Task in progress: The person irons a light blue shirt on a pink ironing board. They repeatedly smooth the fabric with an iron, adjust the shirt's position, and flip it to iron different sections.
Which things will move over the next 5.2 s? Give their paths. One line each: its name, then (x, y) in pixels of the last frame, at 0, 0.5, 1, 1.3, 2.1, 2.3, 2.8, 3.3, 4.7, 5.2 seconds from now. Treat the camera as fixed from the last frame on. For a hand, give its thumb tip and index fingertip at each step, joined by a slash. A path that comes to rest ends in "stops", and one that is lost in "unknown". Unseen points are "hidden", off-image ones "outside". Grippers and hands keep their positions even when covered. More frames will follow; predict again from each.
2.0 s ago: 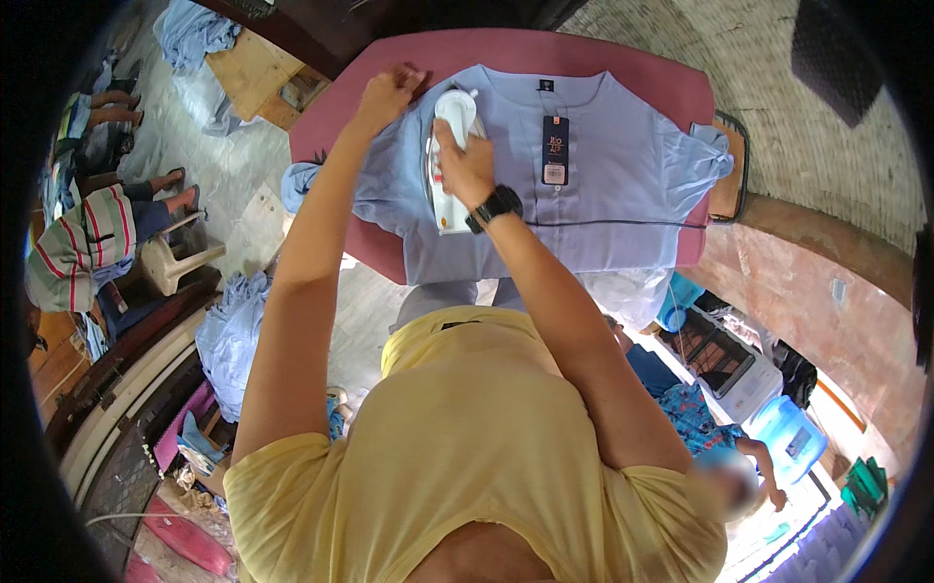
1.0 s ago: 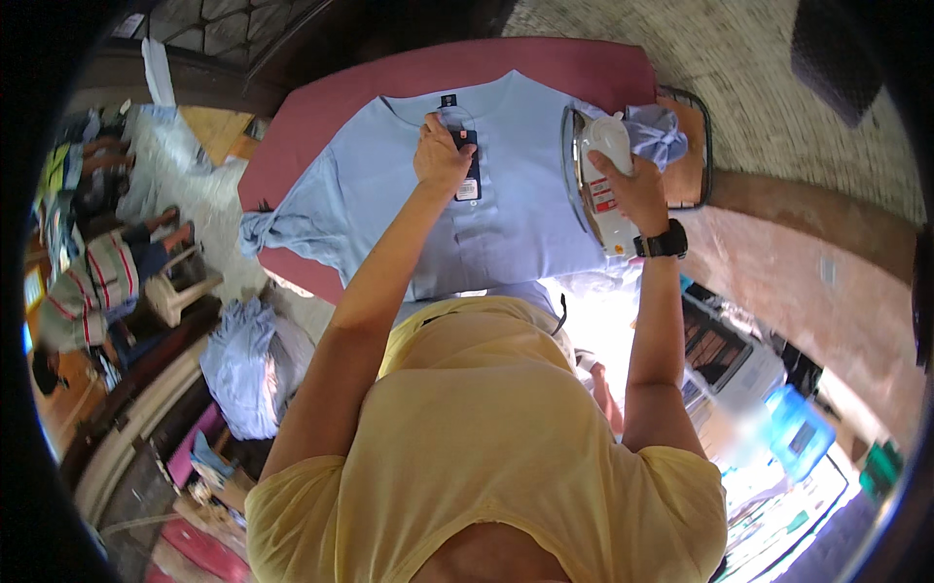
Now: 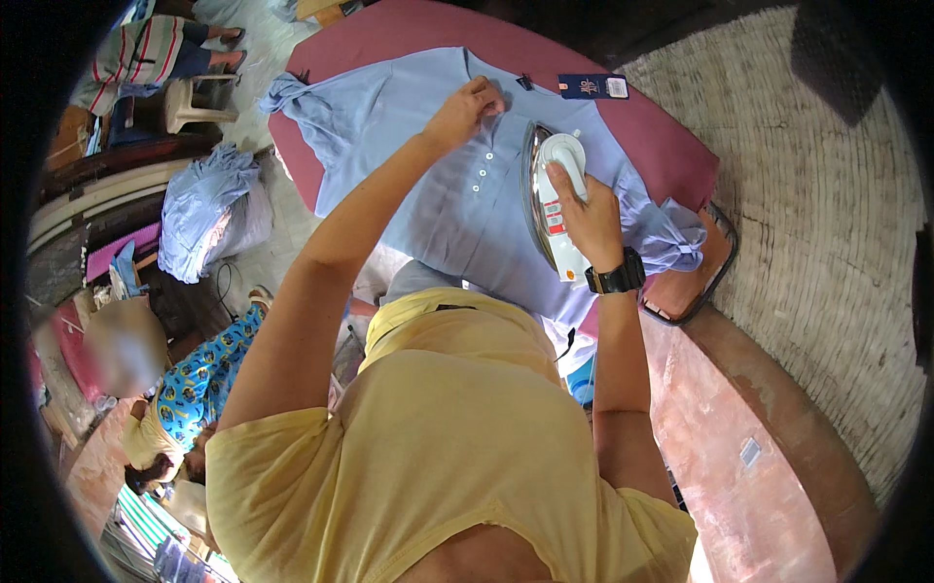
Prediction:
white clothes iron: (559, 201) (515, 149) (513, 139) (510, 133) (520, 140) (576, 208) (572, 190) (558, 244) (567, 196) (502, 248)
left hand: (485, 107)/(499, 100) (473, 60)/(462, 45) (471, 55)/(459, 47) (472, 55)/(458, 47) (473, 60)/(456, 51) (479, 49)/(460, 34) (566, 115)/(582, 101) (592, 126)/(615, 119) (470, 157)/(479, 138) (496, 101)/(499, 96)
right hand: (552, 166)/(556, 183) (483, 124)/(516, 140) (484, 107)/(516, 129) (481, 101)/(509, 120) (500, 104)/(524, 128) (578, 176)/(578, 193) (580, 160)/(582, 168) (554, 232)/(546, 243) (566, 161)/(561, 183) (484, 233)/(492, 252)

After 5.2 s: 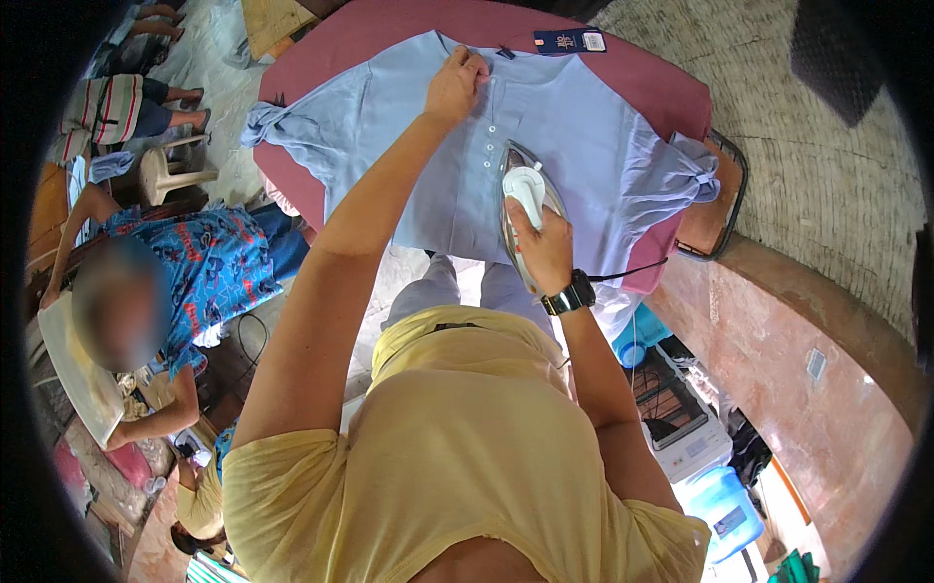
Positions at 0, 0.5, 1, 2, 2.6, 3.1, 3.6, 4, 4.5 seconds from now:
white clothes iron: (530, 216) (504, 230) (520, 187) (417, 115) (391, 207) (360, 230) (397, 158) (549, 237) (597, 129)
left hand: (482, 78)/(483, 71) (519, 96)/(518, 82) (523, 93)/(518, 82) (338, 168)/(323, 171) (342, 181)/(328, 182) (280, 181)/(277, 182) (316, 161)/(313, 152) (478, 188)/(486, 161) (495, 199)/(507, 171)
right hand: (509, 204)/(520, 223) (489, 219)/(498, 229) (516, 160)/(532, 178) (400, 67)/(419, 88) (371, 183)/(385, 210) (334, 217)/(345, 223) (378, 120)/(394, 134) (545, 213)/(547, 224) (608, 78)/(610, 111)

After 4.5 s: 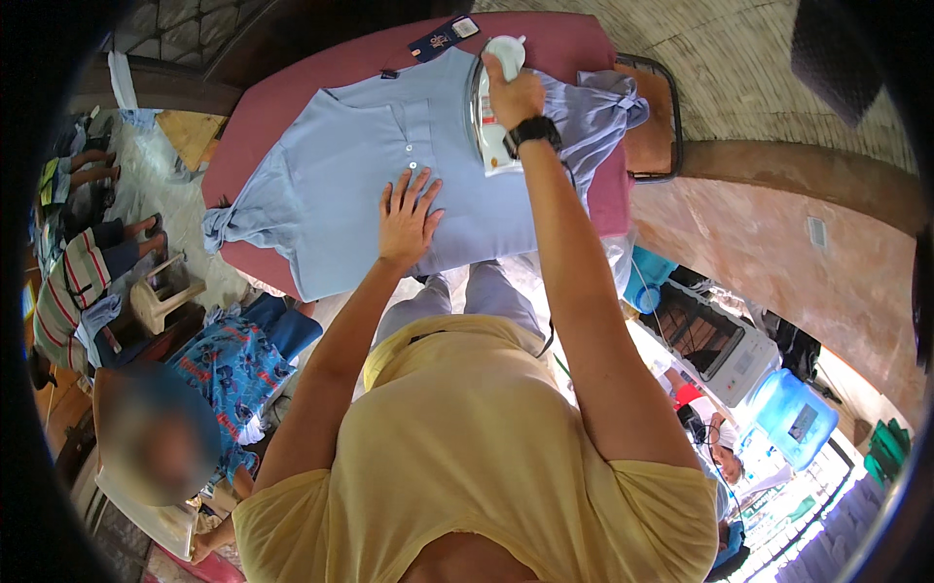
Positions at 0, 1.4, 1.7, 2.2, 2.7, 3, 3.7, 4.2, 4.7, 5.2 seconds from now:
white clothes iron: (499, 106) (562, 223) (546, 210) (340, 264) (320, 302) (359, 228) (440, 225) (494, 108) (485, 125) (517, 157)
left hand: (440, 212)/(439, 183) (341, 265)/(319, 256) (314, 271)/(300, 274) (298, 283)/(285, 281) (242, 312)/(235, 307) (322, 247)/(304, 226) (350, 204)/(336, 179) unknown
right hand: (484, 56)/(506, 83) (554, 222)/(575, 208) (539, 208)/(555, 189) (322, 293)/(338, 256) (297, 324)/(316, 288) (320, 210)/(346, 206) (414, 210)/(434, 205) (479, 70)/(497, 89) (463, 82)/(476, 88) (507, 119)/(523, 126)

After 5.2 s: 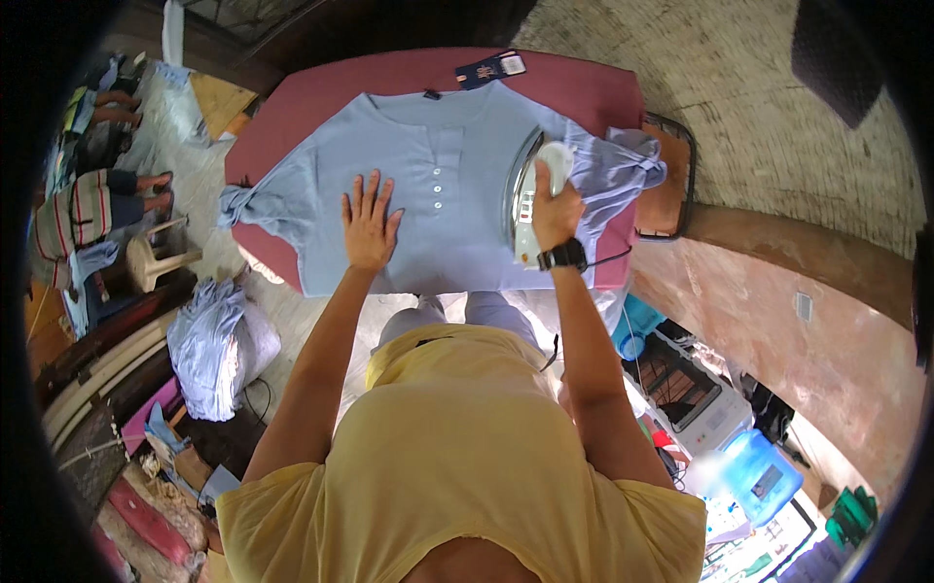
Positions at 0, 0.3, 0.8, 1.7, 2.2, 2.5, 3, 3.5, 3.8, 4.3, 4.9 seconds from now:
white clothes iron: (537, 197) (525, 166) (436, 211) (464, 235) (522, 159) (520, 120) (473, 83) (429, 75) (395, 75) (497, 46) (691, 217)
light blue buttoned shirt: (438, 194) (438, 194) (438, 194) (438, 194) (438, 194) (438, 194) (445, 204) (445, 201) (445, 201) (443, 198) (456, 200)
navy and white hang tag: (490, 70) (490, 70) (490, 70) (490, 70) (491, 64) (455, 70) (455, 164) stops
left hand: (398, 210)/(389, 181) (396, 207)/(388, 179) (364, 132)/(357, 108) (319, 121)/(315, 111) (485, 73)/(465, 59) (436, 86)/(438, 78) (369, 103)/(359, 97) (366, 98)/(355, 100) (359, 99)/(354, 98) (349, 88)/(348, 91) (491, 83)/(485, 70)
right hand: (536, 159)/(548, 167) (519, 132)/(533, 147) (422, 177)/(436, 185) (447, 210)/(462, 214) (508, 135)/(522, 138) (492, 96)/(514, 99) (462, 92)/(480, 74) (433, 90)/(446, 62) (404, 90)/(420, 60) (486, 46)/(518, 47) (699, 181)/(708, 209)

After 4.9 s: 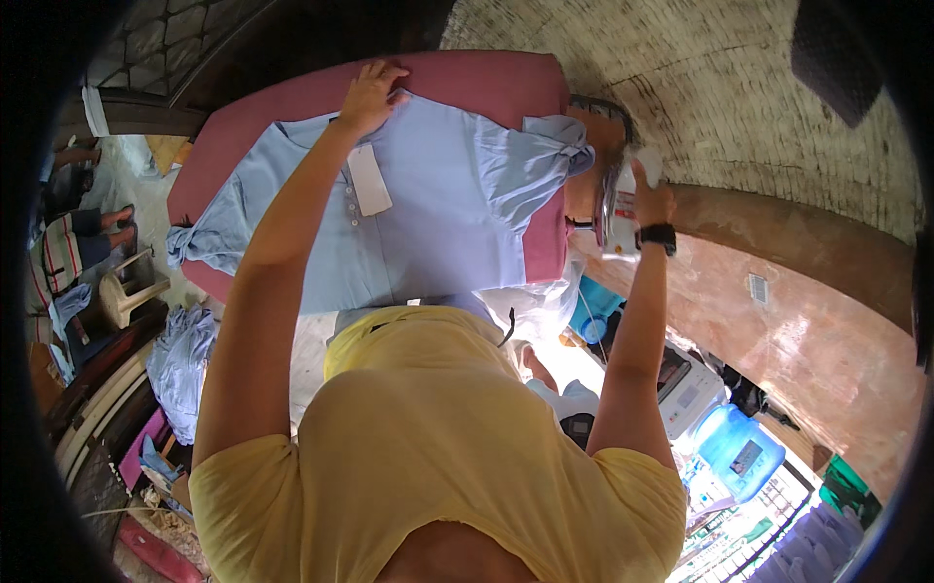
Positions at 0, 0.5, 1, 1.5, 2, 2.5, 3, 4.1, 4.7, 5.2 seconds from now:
white clothes iron: (628, 201) (620, 176) stops
light blue buttoned shirt: (379, 211) (379, 211) (368, 209) (311, 241) (288, 224) (294, 219) (296, 225) (306, 219) (294, 217) (292, 209)
left hand: (402, 90)/(396, 77) (270, 133)/(264, 116) (235, 184)/(225, 175) (144, 262)/(139, 257) (280, 238)/(272, 217) (418, 284)/(429, 275) (389, 113)/(394, 97) (403, 91)/(415, 74) (320, 101)/(312, 99) (391, 124)/(393, 94)
right hand: (634, 162)/(649, 189) (624, 143)/(649, 156) (532, 141)/(533, 121) (451, 67)/(461, 57) (474, 89)/(512, 78) (496, 108)/(508, 95) (451, 152)/(464, 162) (404, 138)/(397, 112) (385, 125)/(388, 95) (410, 137)/(415, 110)

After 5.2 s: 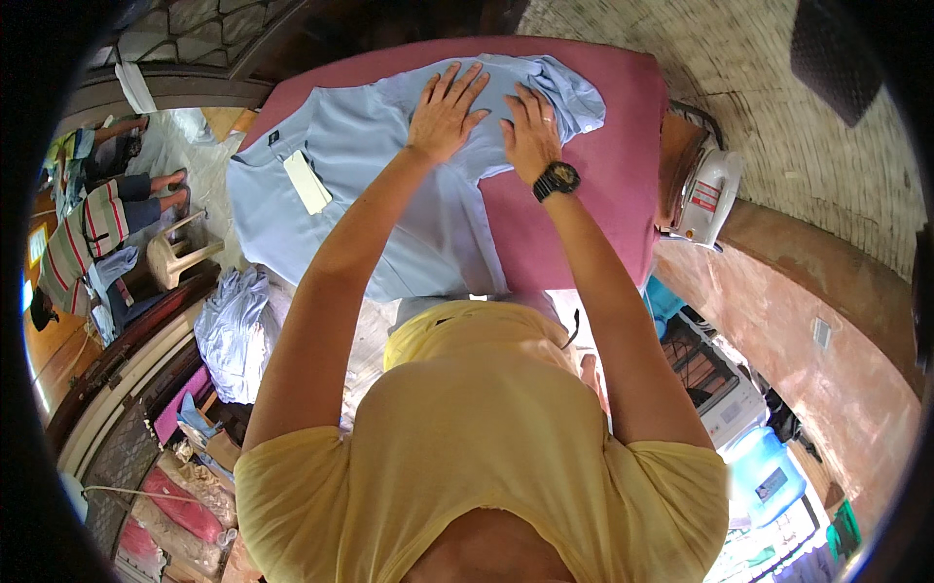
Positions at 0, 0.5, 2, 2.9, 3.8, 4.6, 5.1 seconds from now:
white clothes iron: (706, 197) (706, 197) (491, 153) (412, 92) (401, 108) (481, 179) (452, 157)
light blue buttoned shirt: (372, 189) (382, 191) (382, 193) (386, 195) (378, 200) (366, 206) (379, 212)
left hand: (484, 109)/(488, 77) (524, 146)/(544, 121) (391, 72)/(386, 62) (380, 85)/(373, 81) (359, 63)/(360, 61) (460, 214)/(457, 206) (379, 94)/(372, 79)
right hand: (504, 125)/(512, 97) (551, 132)/(564, 133) (475, 139)/(510, 121) (393, 76)/(436, 67) (382, 89)/(425, 83) (459, 158)/(488, 142) (431, 137)/(466, 126)

